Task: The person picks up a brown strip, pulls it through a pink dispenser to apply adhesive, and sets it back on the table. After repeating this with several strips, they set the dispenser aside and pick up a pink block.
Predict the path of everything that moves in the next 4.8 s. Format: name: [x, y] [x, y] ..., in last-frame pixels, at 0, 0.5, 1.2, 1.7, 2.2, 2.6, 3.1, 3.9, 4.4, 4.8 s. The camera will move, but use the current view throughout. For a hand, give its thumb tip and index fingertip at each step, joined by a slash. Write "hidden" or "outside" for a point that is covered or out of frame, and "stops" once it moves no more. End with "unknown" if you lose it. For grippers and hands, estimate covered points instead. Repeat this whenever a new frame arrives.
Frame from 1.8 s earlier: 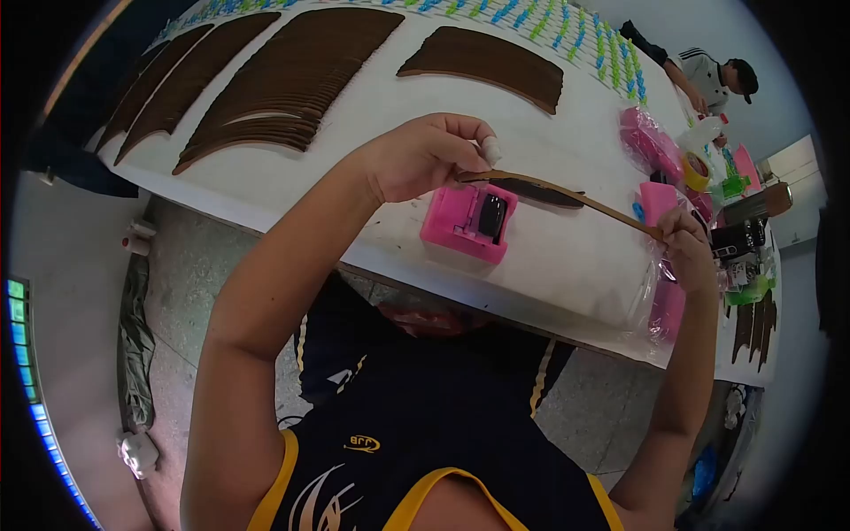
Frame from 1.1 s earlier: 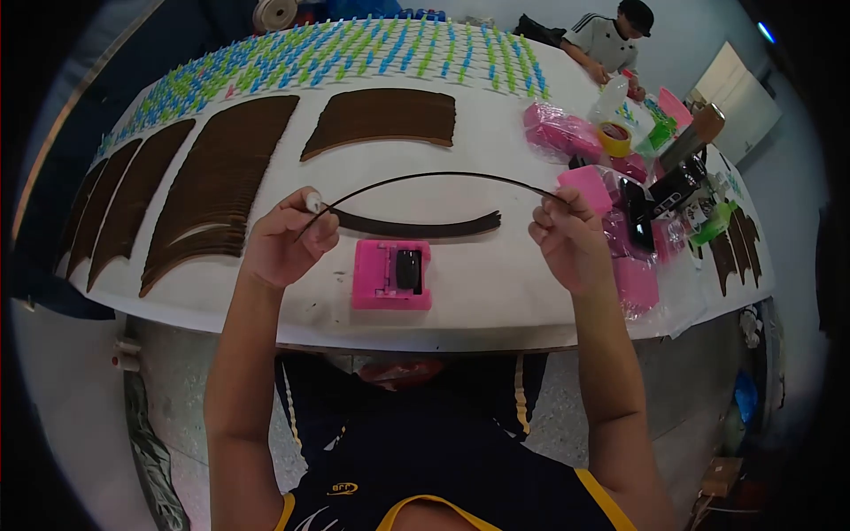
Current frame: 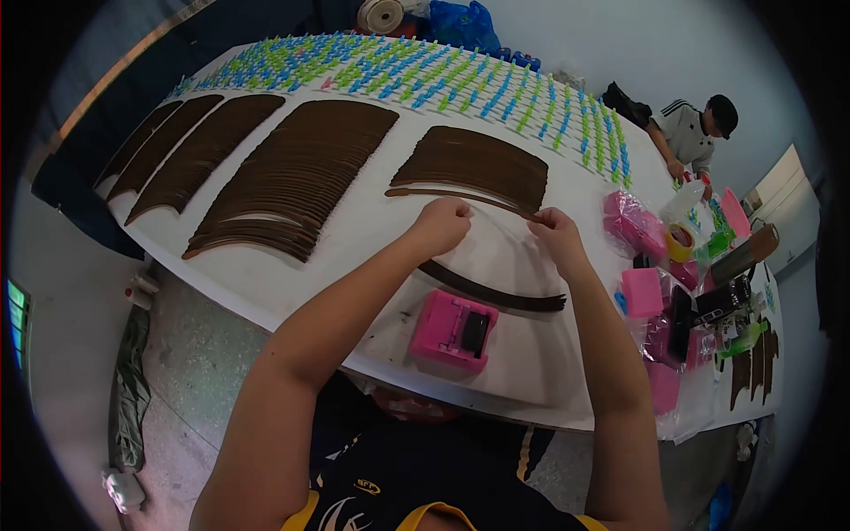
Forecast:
brown leather strip: hidden hidden hidden hidden hidden [473, 290] [427, 277] [437, 195] [411, 222] [386, 282]
left hand: [464, 222]/[469, 223] [454, 231]/[445, 211] [459, 225]/[446, 201] [442, 228]/[426, 206] [431, 227]/[415, 205] [429, 229]/[413, 203] [487, 309]/[482, 300] [455, 300]/[456, 306] [442, 300]/[444, 306] [442, 324]/[457, 321]
right hand: [528, 223]/[530, 222] [516, 252]/[528, 233] [505, 246]/[525, 221] [515, 254]/[529, 232] [540, 318]/[545, 308] [545, 315]/[548, 312] [535, 313]/[547, 310] [478, 326]/[480, 317] [482, 327]/[481, 317] [505, 337]/[496, 330]

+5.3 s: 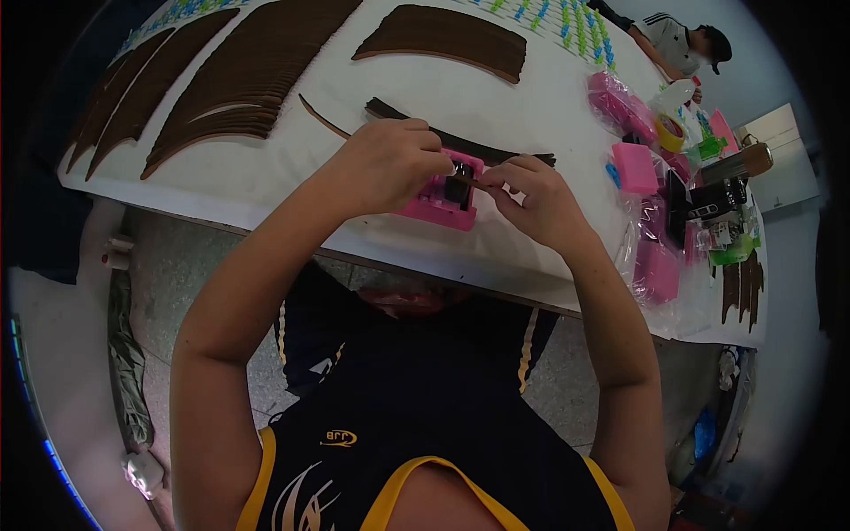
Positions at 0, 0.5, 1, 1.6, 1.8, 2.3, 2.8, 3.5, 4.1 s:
brown leather strip: [348, 137] [483, 184] [513, 194] [581, 173] [610, 143] [555, 148] [535, 85] [470, 52] [439, 60]
left hand: [425, 176]/[438, 172] [431, 176]/[448, 172] [433, 174]/[450, 172] [473, 173]/[486, 170] [492, 173]/[507, 163] [459, 129]/[470, 118] [367, 94]/[380, 82] [395, 69]/[398, 58] [429, 92]/[434, 91]
right hand: [495, 189]/[486, 181] [602, 236]/[599, 227] [610, 241]/[607, 231] [685, 191]/[686, 180] [708, 146]/[703, 132] [663, 181]/[658, 177] [632, 170]/[630, 141] [559, 89]/[559, 85] [506, 96]/[511, 94]

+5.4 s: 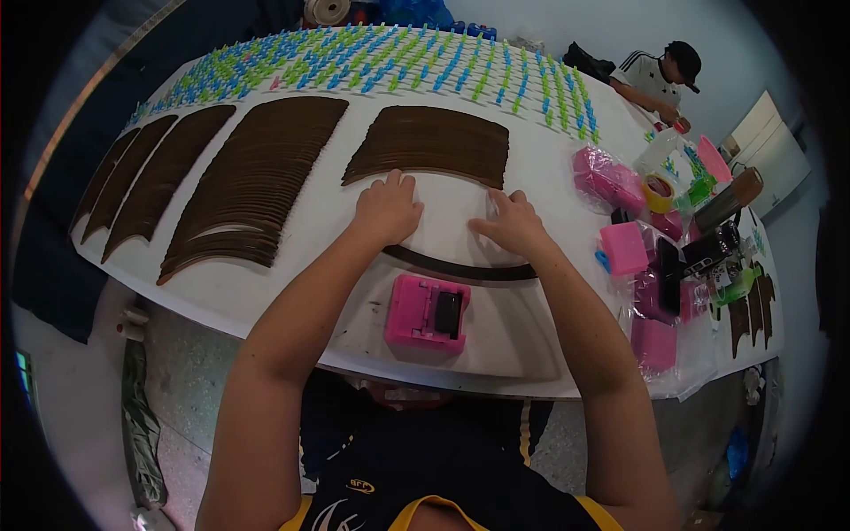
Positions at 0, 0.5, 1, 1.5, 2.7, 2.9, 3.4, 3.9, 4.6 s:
brown leather strip: hidden hidden [440, 266] [424, 268] [383, 194] [377, 196] [344, 239] [344, 277] [346, 282]
left hand: [417, 209]/[404, 189] [390, 214]/[373, 197] [387, 216]/[371, 198] [461, 281]/[453, 276] [420, 286]/[418, 295] [416, 285]/[416, 294] [398, 290]/[408, 293] [410, 307]/[424, 305] [417, 307]/[426, 308]
right hand: [473, 226]/[492, 196] [513, 285]/[516, 267] [524, 281]/[526, 277] [513, 278]/[520, 273] [448, 304]/[449, 292] [447, 304]/[447, 290] [461, 306]/[455, 295] [477, 310]/[466, 305] [480, 311]/[469, 306]

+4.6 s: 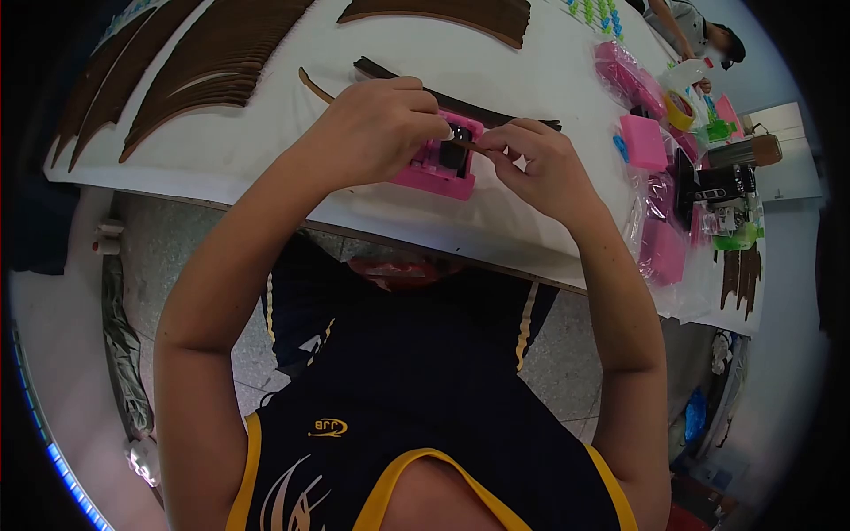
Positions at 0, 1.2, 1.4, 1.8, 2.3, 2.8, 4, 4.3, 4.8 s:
brown leather strip: [335, 102] [517, 160] [521, 160] [534, 160] [612, 119] [561, 122] [483, 13] [445, 12] [431, 27]
left hand: [420, 136]/[431, 136] [423, 134]/[449, 133] [422, 134]/[448, 133] [439, 135]/[452, 137] [481, 138]/[503, 127] [452, 103]/[465, 90] [321, 34]/[331, 30] [384, 33]/[389, 23] [443, 64]/[446, 60]
right hand: [495, 152]/[483, 143] [616, 212]/[612, 201] [616, 211]/[612, 200] [635, 207]/[631, 194] [723, 133]/[722, 115] [678, 165]/[678, 162] [620, 100]/[624, 88] [563, 57]/[562, 49] [524, 55]/[524, 54]

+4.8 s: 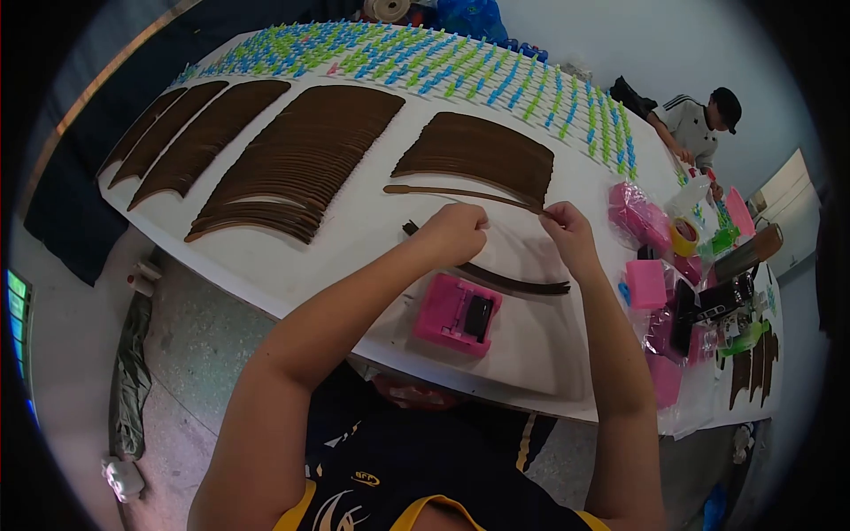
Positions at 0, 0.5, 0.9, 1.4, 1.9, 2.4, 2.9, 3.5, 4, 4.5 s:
brown leather strip: hidden hidden hidden hidden hidden hidden hidden [478, 273] [467, 278] [425, 211]
left hand: [475, 233]/[478, 227] [457, 229]/[457, 216] [464, 228]/[461, 210] [464, 215]/[460, 198] [454, 218]/[445, 197] [436, 215]/[426, 197] [435, 212]/[421, 193] [428, 232]/[424, 227] [499, 287]/[496, 280] [473, 288]/[472, 287]
right hand: [543, 218]/[543, 216] [544, 240]/[551, 225] [515, 258]/[532, 231] [507, 241]/[529, 215] [507, 240]/[529, 215] [509, 240]/[533, 212] [533, 292]/[538, 274] [555, 298]/[555, 295] [549, 294]/[552, 290] [508, 311]/[511, 301]

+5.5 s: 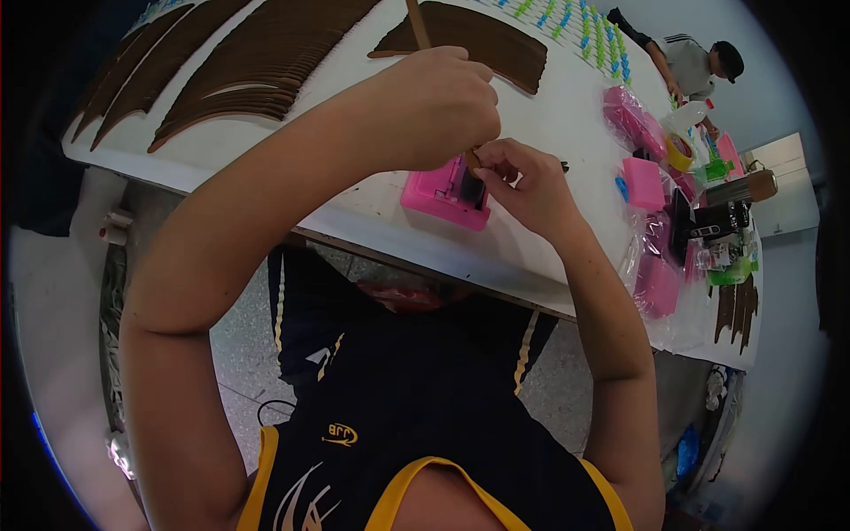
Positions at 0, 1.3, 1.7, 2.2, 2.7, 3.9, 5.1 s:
brown leather strip: [424, 42] [485, 181] [526, 197] [534, 200] [599, 171] [555, 155] [497, 63]
left hand: [450, 130]/[452, 134] [451, 176]/[466, 172] [456, 174]/[472, 174] [451, 174]/[470, 174] [492, 177]/[510, 164] [437, 122]/[449, 113] [369, 69]/[378, 63]
right hand: [479, 172]/[479, 157] [571, 220]/[562, 211] [621, 250]/[618, 239] [622, 247]/[620, 238] [696, 189]/[697, 175] [673, 206]/[677, 196] [605, 141]/[609, 131]

